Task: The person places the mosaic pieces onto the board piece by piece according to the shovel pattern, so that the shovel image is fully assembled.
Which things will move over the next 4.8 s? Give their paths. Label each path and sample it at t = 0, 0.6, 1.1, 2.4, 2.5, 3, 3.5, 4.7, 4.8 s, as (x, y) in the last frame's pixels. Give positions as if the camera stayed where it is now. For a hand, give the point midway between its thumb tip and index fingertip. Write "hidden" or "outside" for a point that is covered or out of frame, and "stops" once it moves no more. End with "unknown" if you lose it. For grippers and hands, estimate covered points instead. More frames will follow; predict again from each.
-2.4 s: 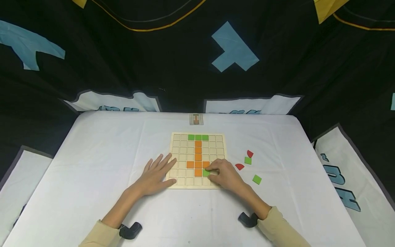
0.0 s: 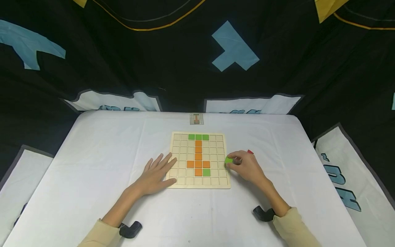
green square tile: (229, 161) (199, 169) (192, 172) stops
green square tile: (257, 179) (257, 179) (257, 179) (257, 179) (257, 179) (257, 179) (257, 179) (241, 173) (237, 172)
right hand: (222, 161) (192, 169) (186, 173) (186, 172) (187, 172) (204, 167) (239, 166) (235, 173) (230, 172)

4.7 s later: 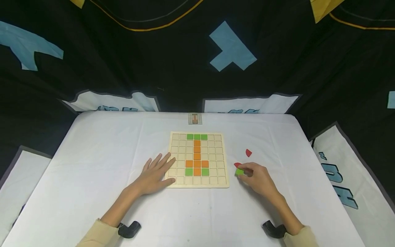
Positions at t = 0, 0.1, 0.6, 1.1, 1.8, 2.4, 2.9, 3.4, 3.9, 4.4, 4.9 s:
green square tile: (239, 172) (235, 171) (210, 175) (199, 178) stops
right hand: (234, 172) (229, 171) (204, 175) (193, 178) (191, 180) (192, 180) (197, 178) (224, 169) (233, 166) (231, 170) (231, 171)

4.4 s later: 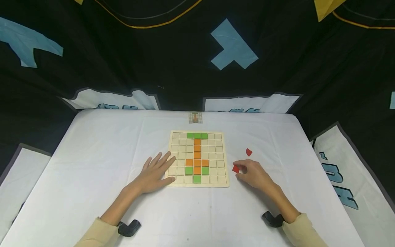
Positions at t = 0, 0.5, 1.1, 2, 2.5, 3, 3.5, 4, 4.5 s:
red quarter-circle tile: (236, 169) (236, 169) (221, 171) (207, 178) stops
right hand: (231, 169) (231, 170) (215, 173) (201, 179) (200, 179) (200, 178) (213, 169) (243, 153) (241, 153)

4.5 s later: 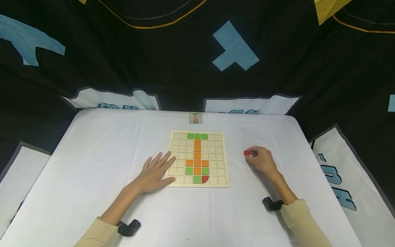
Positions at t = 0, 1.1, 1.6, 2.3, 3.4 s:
red quarter-circle tile: (247, 153) (202, 169) (191, 178) stops
right hand: (241, 154) (196, 170) (186, 179) stops

